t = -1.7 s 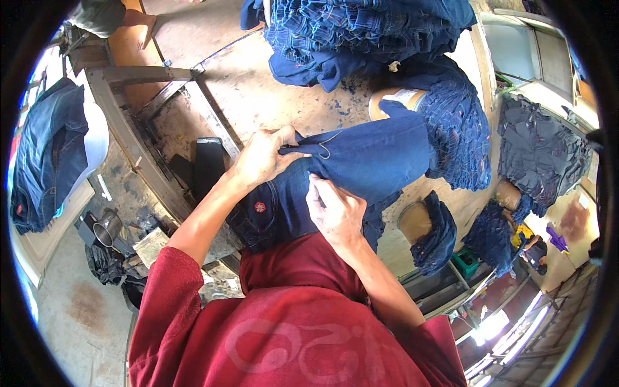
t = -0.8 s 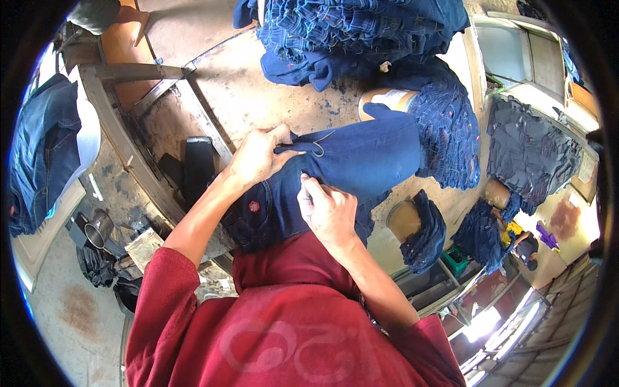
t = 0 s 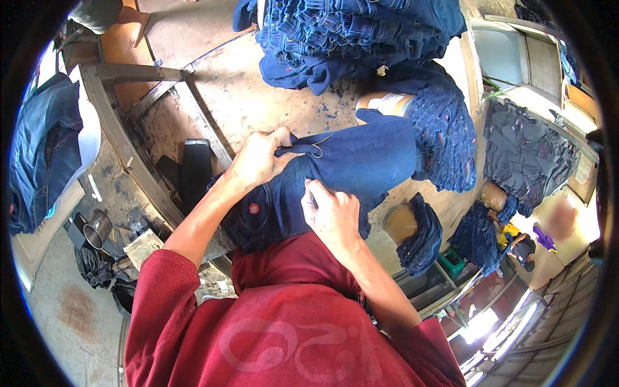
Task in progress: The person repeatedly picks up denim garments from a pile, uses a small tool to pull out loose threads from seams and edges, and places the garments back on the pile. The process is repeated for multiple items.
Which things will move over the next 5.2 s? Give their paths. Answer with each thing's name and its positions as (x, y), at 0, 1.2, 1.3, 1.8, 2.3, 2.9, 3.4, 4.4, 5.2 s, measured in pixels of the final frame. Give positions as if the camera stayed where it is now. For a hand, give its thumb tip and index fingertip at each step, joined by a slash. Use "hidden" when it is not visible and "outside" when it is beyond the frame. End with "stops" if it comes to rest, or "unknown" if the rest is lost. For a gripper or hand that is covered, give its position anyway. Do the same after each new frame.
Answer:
blue denim jeans: (327, 170) (327, 171) (326, 171) (325, 173) (328, 169) (326, 169) (322, 181) (325, 189) (321, 196)
small white blade tool: (310, 188) (313, 194) (311, 189) (314, 197) (316, 187) (319, 192) (356, 185) (382, 228) (347, 246)
left hand: (294, 156)/(283, 145) (297, 148)/(282, 139) (296, 148)/(281, 140) (295, 149)/(280, 142) (299, 144)/(281, 139) (295, 148)/(279, 143) (264, 175)/(225, 156) (288, 247)/(299, 224) (286, 258)/(290, 234)
right hand: (309, 189)/(310, 185) (310, 198)/(312, 199) (311, 197)/(313, 198) (313, 198)/(314, 196) (314, 196)/(316, 194) (316, 198)/(316, 190) (355, 192)/(353, 183) (383, 234)/(381, 228) (336, 252)/(345, 251)

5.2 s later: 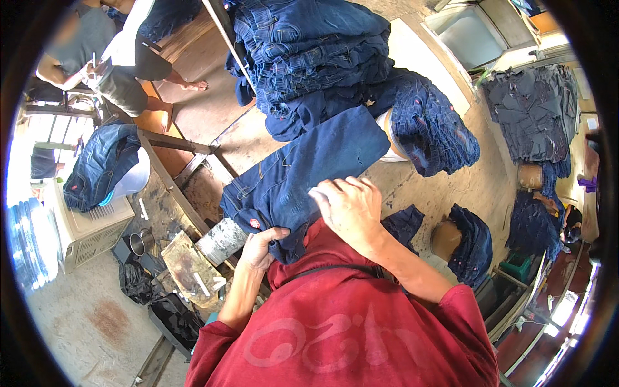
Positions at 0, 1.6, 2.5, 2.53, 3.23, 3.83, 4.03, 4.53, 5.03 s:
blue denim jeans: (302, 176) (293, 177) (289, 176) (289, 177) (295, 180) (292, 182) (290, 183) (289, 181) (299, 179)
small white blade tool: (317, 194) (292, 203) (290, 191) (291, 196) (315, 196) (303, 210) (297, 214) (293, 202) (369, 131)
left hand: (283, 231)/(285, 212) (281, 235)/(282, 209) (278, 236)/(279, 206) (278, 236)/(280, 207) (280, 237)/(289, 224) (277, 237)/(287, 224) (277, 237)/(288, 222) (276, 241)/(282, 218) (217, 211)/(206, 225)
right hand: (308, 200)/(319, 201) (288, 203)/(299, 200) (292, 195)/(293, 185) (292, 197)/(292, 187) (316, 199)/(317, 191) (307, 215)/(306, 206) (303, 215)/(301, 207) (293, 205)/(293, 196) (354, 138)/(364, 130)

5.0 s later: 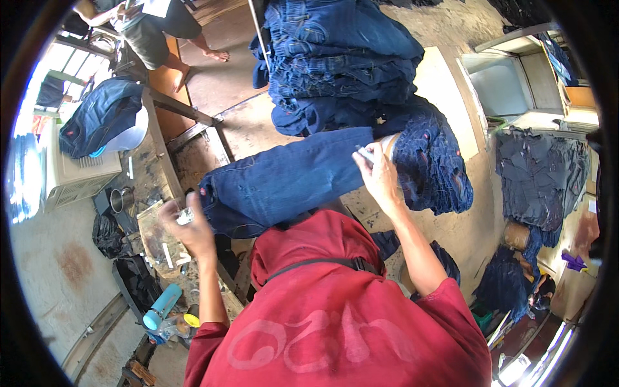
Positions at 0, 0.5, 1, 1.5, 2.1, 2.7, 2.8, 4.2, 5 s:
blue denim jeans: (285, 181) (300, 172) (299, 171) (299, 169) (293, 172) (296, 170) (295, 169) (312, 165) (328, 157)
small white blade tool: (367, 155) (353, 172) (341, 171) (333, 174) (353, 173) (351, 177) (351, 177) (380, 167) (391, 218)
left hand: (197, 193)/(184, 203) (292, 183)/(288, 182) (296, 184)/(291, 183) (295, 182)/(289, 182) (333, 188)/(329, 178) (325, 183)/(324, 190) (322, 185)/(322, 191) (274, 193)/(239, 172) (326, 200)/(318, 191)
right hand: (349, 157)/(362, 152) (351, 170)/(353, 167) (326, 172)/(326, 176) (322, 174)/(324, 178) (342, 170)/(350, 178) (341, 175)/(348, 181) (340, 175)/(348, 181) (365, 155)/(366, 160) (378, 207)/(381, 214)

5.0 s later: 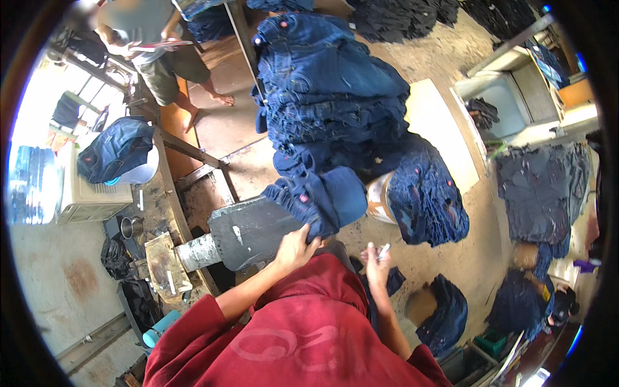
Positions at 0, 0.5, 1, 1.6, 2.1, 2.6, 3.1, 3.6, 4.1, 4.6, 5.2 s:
blue denim jeans: (319, 198) (325, 191) (287, 221) (285, 222) (283, 215) (284, 217) (285, 216) (287, 218) (286, 219) (286, 218) (280, 209)
small white blade tool: (383, 253) (324, 227) (315, 231) (310, 237) (286, 218) (286, 222) (287, 221) (290, 224) (291, 224) (292, 220) hidden
left hand: (317, 237)/(310, 230) (285, 182)/(294, 178) (248, 266)/(247, 255) (303, 181)/(293, 179) (303, 178)/(290, 179) (303, 176)/(289, 182) (303, 175)/(289, 183) (303, 176)/(290, 183) (303, 176)/(290, 183) (302, 176)/(289, 183) (273, 216)/(266, 209)
right hand: (370, 243)/(373, 250) (321, 236)/(330, 224) (307, 237)/(312, 242) (305, 237)/(309, 230) (286, 221)/(285, 216) (286, 227)/(283, 218) (288, 226)/(286, 220) (290, 226)/(288, 223) (290, 222)/(290, 225) (291, 219)/(292, 224) (292, 216)/(300, 208)

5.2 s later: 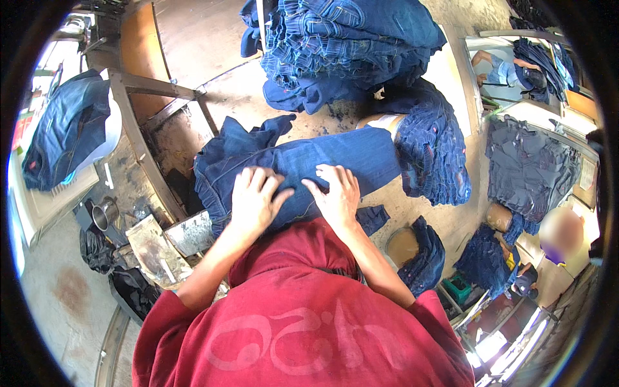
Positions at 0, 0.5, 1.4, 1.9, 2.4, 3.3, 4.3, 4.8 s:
blue denim jeans: (295, 172) (294, 181) (300, 179) (299, 178) (299, 176) (300, 184) (489, 103) outside
small white blade tool: hidden hidden (343, 187) (342, 191) (341, 191) (361, 182) (583, 179) (514, 132)
left hand: (289, 184)/(281, 176) (278, 197)/(275, 194) (309, 198)/(310, 206) (314, 200)/(313, 207) (314, 202)/(312, 205) (238, 193)/(229, 189) (505, 75)/(487, 43) outside
right hand: (311, 180)/(322, 172) (324, 173)/(331, 172) (327, 188)/(330, 182) (326, 190)/(330, 184) (325, 192)/(329, 186) (350, 178)/(350, 173) (587, 162)/(582, 165) (506, 128)/(505, 132)

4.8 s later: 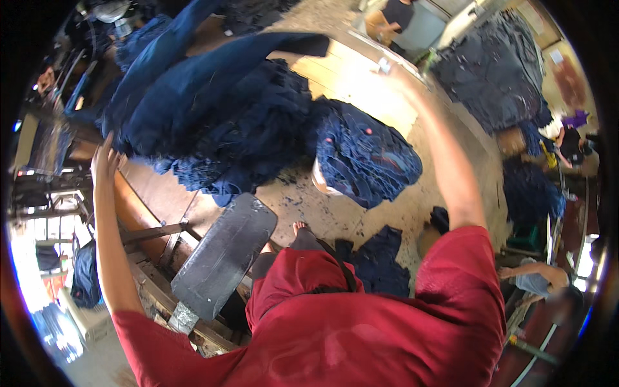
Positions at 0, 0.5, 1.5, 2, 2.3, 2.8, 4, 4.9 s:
blue denim jeans: (184, 87) (199, 110) stops
blue denim jeans: (366, 153) (366, 153) (280, 184) (240, 254) (243, 243) (261, 224) (276, 205) (269, 255)
small white blade tool: (384, 66) (392, 142) (267, 254) (300, 232) (307, 197) hidden (319, 101) (302, 198)
left hand: (106, 136)/(112, 128) (179, 218)/(178, 214) (220, 213)/(235, 206) (173, 286)/(183, 283) (169, 290)/(166, 296) (294, 234)/(284, 204) (255, 246)/(232, 228) (225, 230)/(219, 228)
right hand: (370, 73)/(380, 76) (390, 152)/(397, 142) (271, 259)/(270, 246) (292, 203)/(292, 220) (315, 169)/(306, 182) (341, 127)/(332, 127) (272, 100)/(309, 121) (283, 202)/(295, 206)

